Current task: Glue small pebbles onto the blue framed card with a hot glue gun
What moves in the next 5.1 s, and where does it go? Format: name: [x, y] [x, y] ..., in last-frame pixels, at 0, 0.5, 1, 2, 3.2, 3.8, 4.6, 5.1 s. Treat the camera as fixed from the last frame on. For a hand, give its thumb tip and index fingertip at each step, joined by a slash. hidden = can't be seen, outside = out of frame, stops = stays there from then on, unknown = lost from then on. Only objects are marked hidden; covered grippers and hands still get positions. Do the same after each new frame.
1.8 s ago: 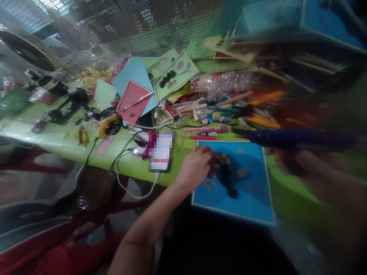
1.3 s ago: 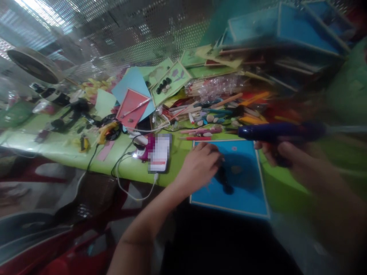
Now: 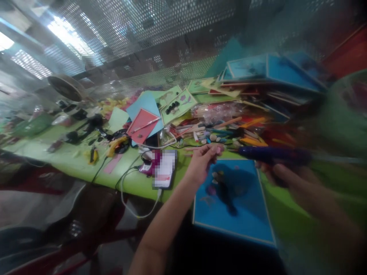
dark blue hot glue gun: [276, 157] [267, 158] stops
left hand: [219, 147]/[220, 150] [221, 150]/[220, 151] [223, 152]/[223, 152] stops
right hand: [270, 166]/[269, 176] [260, 167]/[262, 177] [260, 167]/[267, 179] [257, 168]/[266, 178] [257, 168]/[264, 177] [260, 168]/[266, 178] [256, 167]/[261, 174] [258, 167]/[262, 176]

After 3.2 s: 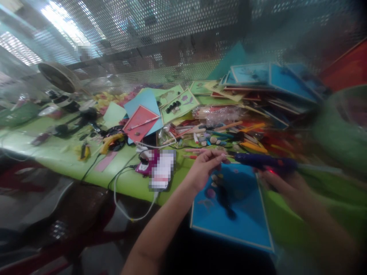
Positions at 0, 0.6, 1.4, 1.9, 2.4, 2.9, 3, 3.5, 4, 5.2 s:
dark blue hot glue gun: [267, 163] [267, 163] [266, 164] [267, 163] [266, 164] [277, 159] [281, 158] stops
left hand: [225, 156]/[223, 156] [224, 155]/[222, 155] [224, 155]/[221, 156] [226, 156]/[224, 157] [224, 154]/[221, 155] [228, 158]/[224, 157] [229, 161]/[224, 158] [224, 180]/[229, 183] [223, 182]/[226, 183] [223, 191]/[227, 182]
right hand: [259, 173]/[264, 182] [262, 173]/[265, 183] [258, 172]/[261, 179] [259, 172]/[262, 181] [258, 172]/[262, 179] [273, 167]/[268, 174] [275, 166]/[270, 172] [279, 168]/[270, 177] [280, 168]/[270, 175] [276, 168]/[268, 174]

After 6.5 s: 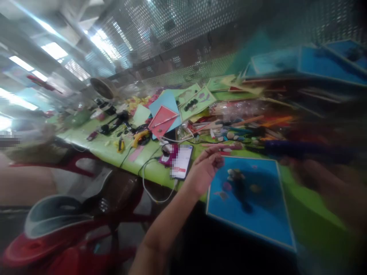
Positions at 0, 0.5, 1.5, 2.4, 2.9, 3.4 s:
dark blue hot glue gun: [307, 151] [309, 152] [302, 153] [291, 162] [290, 162] hidden
small white pebble: [230, 172] [230, 172] [228, 167] [235, 155] stops
left hand: [219, 155]/[219, 150] [221, 180]/[221, 177] [230, 167]/[226, 166] [235, 155]/[233, 160] stops
right hand: [297, 161]/[294, 165] [299, 161]/[294, 166] [297, 162]/[291, 167] [283, 172]/[288, 185] [280, 173]/[280, 175] unknown

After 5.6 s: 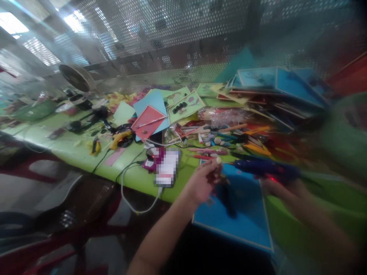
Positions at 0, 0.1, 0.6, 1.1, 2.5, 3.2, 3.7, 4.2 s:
dark blue hot glue gun: [268, 169] [270, 169] [274, 167] [272, 167] [273, 168] [275, 164] [277, 159] hidden
small white pebble: [218, 160] [215, 161] hidden hidden [217, 177] stops
left hand: [219, 162]/[216, 166] [216, 162]/[213, 165] [211, 184]/[213, 183] [211, 184]/[214, 183] [213, 195]/[217, 185] [211, 195]/[215, 181] [217, 202]/[221, 182] [210, 196]/[215, 177]
right hand: [260, 180]/[259, 180] [264, 179]/[266, 185] [270, 178]/[270, 184] [266, 178]/[268, 183] [266, 177]/[267, 183] [269, 173]/[269, 179] [273, 165]/[271, 170] unknown

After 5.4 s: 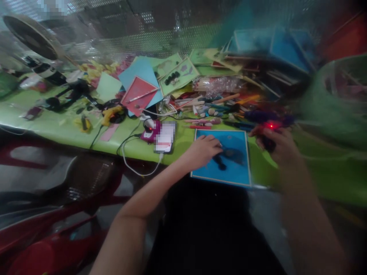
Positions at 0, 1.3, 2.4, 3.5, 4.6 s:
dark blue hot glue gun: [271, 121] [267, 106] [258, 112] [246, 120] [247, 120]
small tan pebble: hidden [214, 127] [217, 114] stops
left hand: [216, 152]/[221, 151] [219, 129]/[224, 126] [215, 114]/[217, 111] [219, 116]/[220, 109] [219, 117]/[220, 110]
right hand: [262, 130]/[256, 133] [264, 115]/[255, 120] [253, 122]/[249, 123] [238, 127]/[239, 132] [239, 128]/[241, 131]

